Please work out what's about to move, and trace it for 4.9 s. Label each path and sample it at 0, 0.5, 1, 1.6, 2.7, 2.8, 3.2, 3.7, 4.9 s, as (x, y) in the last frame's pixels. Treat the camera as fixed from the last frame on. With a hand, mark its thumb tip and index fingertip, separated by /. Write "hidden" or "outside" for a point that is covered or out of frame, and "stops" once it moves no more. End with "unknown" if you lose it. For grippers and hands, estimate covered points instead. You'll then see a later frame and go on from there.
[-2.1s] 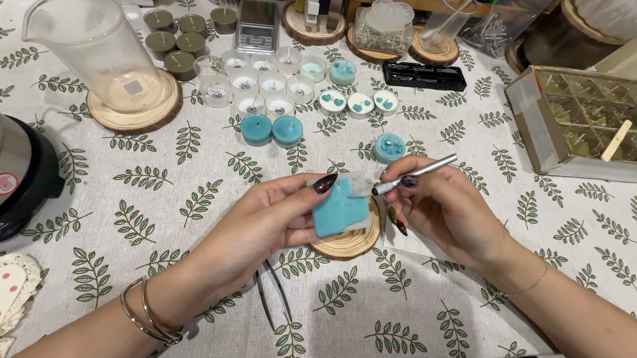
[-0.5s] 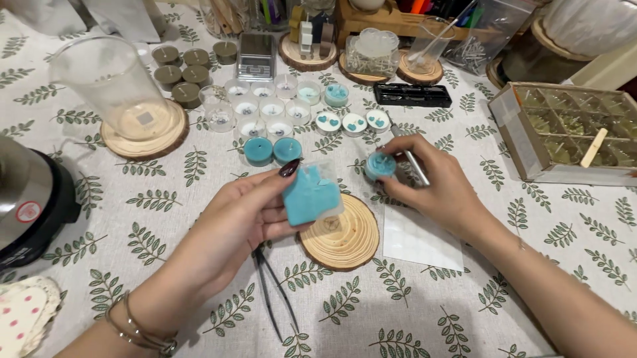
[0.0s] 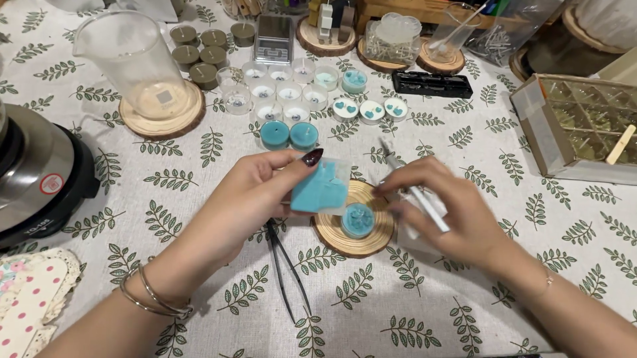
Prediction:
square translucent mold with teal wax layer: (320, 186) (318, 210) (338, 199) (339, 197) (325, 187) (328, 184) (345, 180) (349, 181) (346, 172)
silver craft knife: (412, 185) (412, 184) (410, 175) (409, 177) (416, 176) (421, 170) (412, 166) (414, 164) (420, 158)
left hand: (307, 161)/(327, 170) (325, 188)/(325, 182) (327, 181)/(339, 150) (328, 177)/(338, 154) (308, 166)/(328, 155) (313, 171)/(330, 158) (321, 173)/(342, 171) (321, 177)/(333, 167) (324, 175)/(328, 149)
right hand: (392, 213)/(383, 189) (405, 192)/(391, 189) (411, 186)/(393, 178) (410, 189)/(394, 182) (414, 180)/(405, 182) (419, 173)/(408, 173) (418, 165)/(403, 169) (423, 160)/(410, 168) (429, 153)/(414, 158)

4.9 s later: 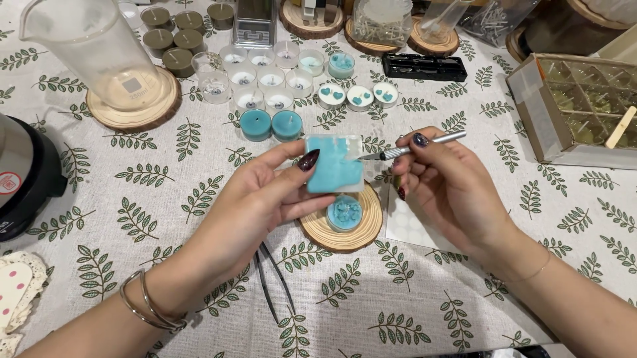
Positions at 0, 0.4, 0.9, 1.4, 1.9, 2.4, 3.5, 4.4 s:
square translucent mold with teal wax layer: (333, 164) (323, 161) (304, 146) (301, 150) (345, 160) (356, 171) (361, 173) (364, 178)
silver craft knife: (411, 148) (411, 147) (394, 174) (410, 169) (380, 144) stops
left hand: (309, 168)/(315, 140) (298, 165)/(320, 149) (280, 145)/(305, 142) (268, 137)/(297, 143) (310, 165)/(329, 154) (329, 186)/(338, 172) (325, 183)/(339, 175) (326, 187)/(341, 183)
right hand: (421, 143)/(405, 148) (423, 141)/(408, 145) (397, 174)/(384, 176) (406, 169)/(402, 184) (383, 198)/(364, 173) (383, 198)/(364, 171) (383, 193)/(364, 170) (382, 193)/(367, 179)

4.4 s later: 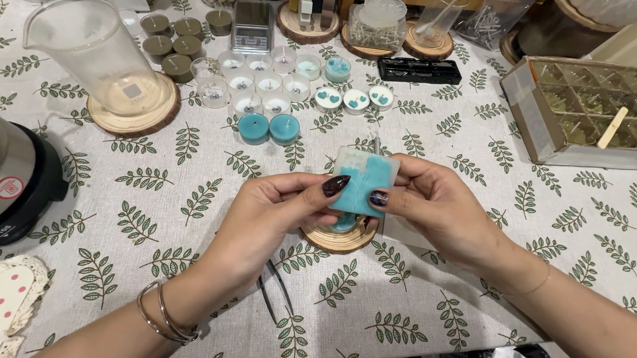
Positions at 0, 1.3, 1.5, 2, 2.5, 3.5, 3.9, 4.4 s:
square translucent mold with teal wax layer: (362, 181) (360, 187) (364, 183) (367, 180) (367, 178) (363, 202) (364, 202) (355, 201)
left hand: (324, 190)/(339, 187) (330, 192)/(347, 194) (330, 188)/(346, 186) (326, 188)/(342, 182) (326, 186)/(343, 180) (337, 203)/(343, 197) stops

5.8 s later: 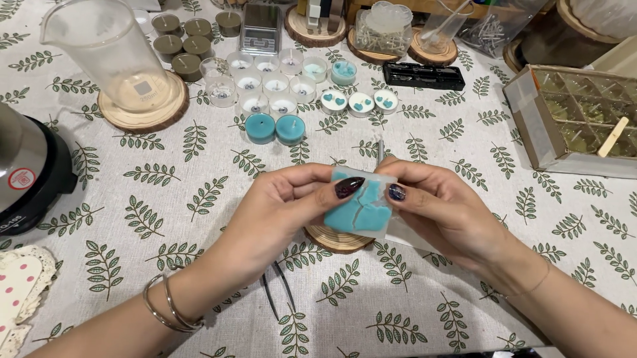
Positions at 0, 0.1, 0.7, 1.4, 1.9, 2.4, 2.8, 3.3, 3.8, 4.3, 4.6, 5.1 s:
square translucent mold with teal wax layer: (359, 203) (360, 204) (359, 202) (356, 202) (349, 203) (348, 207) (345, 206) (343, 205) stops
left hand: (338, 190)/(354, 182) (338, 190)/(355, 180) (338, 186)/(352, 182) (334, 184)/(350, 172) (332, 190)/(348, 167) (333, 190)/(349, 171) (330, 192)/(345, 171) (328, 190)/(342, 171) (331, 187)/(342, 175) (329, 187)/(341, 174) (329, 189)/(339, 176) (327, 187)/(336, 171)
right hand: (395, 195)/(372, 192) (395, 195)/(372, 192) (391, 194)/(369, 193) (396, 191)/(390, 159) (391, 201)/(376, 177) (390, 207)/(369, 183) (388, 211)/(370, 185) (381, 210)/(376, 189) (379, 210)/(362, 184) (380, 209)/(361, 182) (373, 213)/(370, 191) (373, 210)/(372, 190)

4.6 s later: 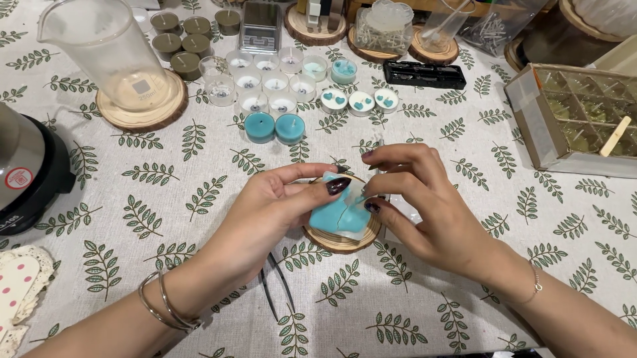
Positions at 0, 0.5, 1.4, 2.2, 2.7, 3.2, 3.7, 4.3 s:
square translucent mold with teal wax layer: (341, 207) (339, 206) (289, 209) (297, 204) (300, 220) stops
small teal wax piece: (360, 202) (360, 200) (385, 174) (376, 179) (367, 196) (359, 212) (359, 206) (366, 208)
left hand: (329, 188)/(339, 174) (327, 186)/(336, 170) (288, 192)/(291, 179) (300, 196)/(300, 170) (347, 227)/(355, 178) (359, 237)/(362, 199) (354, 230)/(354, 192) (340, 192)/(369, 194)
right hand: (373, 212)/(370, 190) (373, 209)/(372, 189) (401, 170)/(383, 157) (396, 172)/(376, 156) (384, 186)/(366, 164) (376, 203)/(360, 178) (379, 221)/(356, 220) (384, 218)/(364, 215)

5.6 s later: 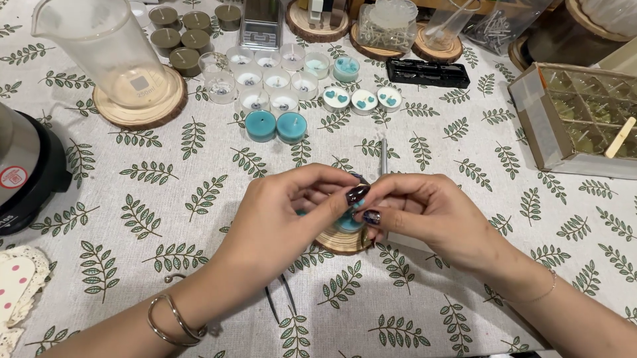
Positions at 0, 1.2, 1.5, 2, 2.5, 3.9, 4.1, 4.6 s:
small teal wax piece: (358, 204) (334, 175) (354, 200) (355, 205) hidden (330, 177) (332, 179) (343, 189)
left hand: (344, 200)/(352, 184) (314, 171)/(333, 159) (332, 191)/(348, 181) (337, 192)/(353, 181) (344, 207)/(357, 191) (309, 166)/(327, 159) (311, 170)/(329, 160) (323, 181)/(339, 170)
right hand: (379, 214)/(362, 208) (384, 203)/(369, 185) (382, 211)/(367, 200) (384, 206)/(363, 204) (382, 209)/(364, 211) (378, 212)/(364, 200) (373, 218)/(367, 205) (379, 211)/(364, 198)

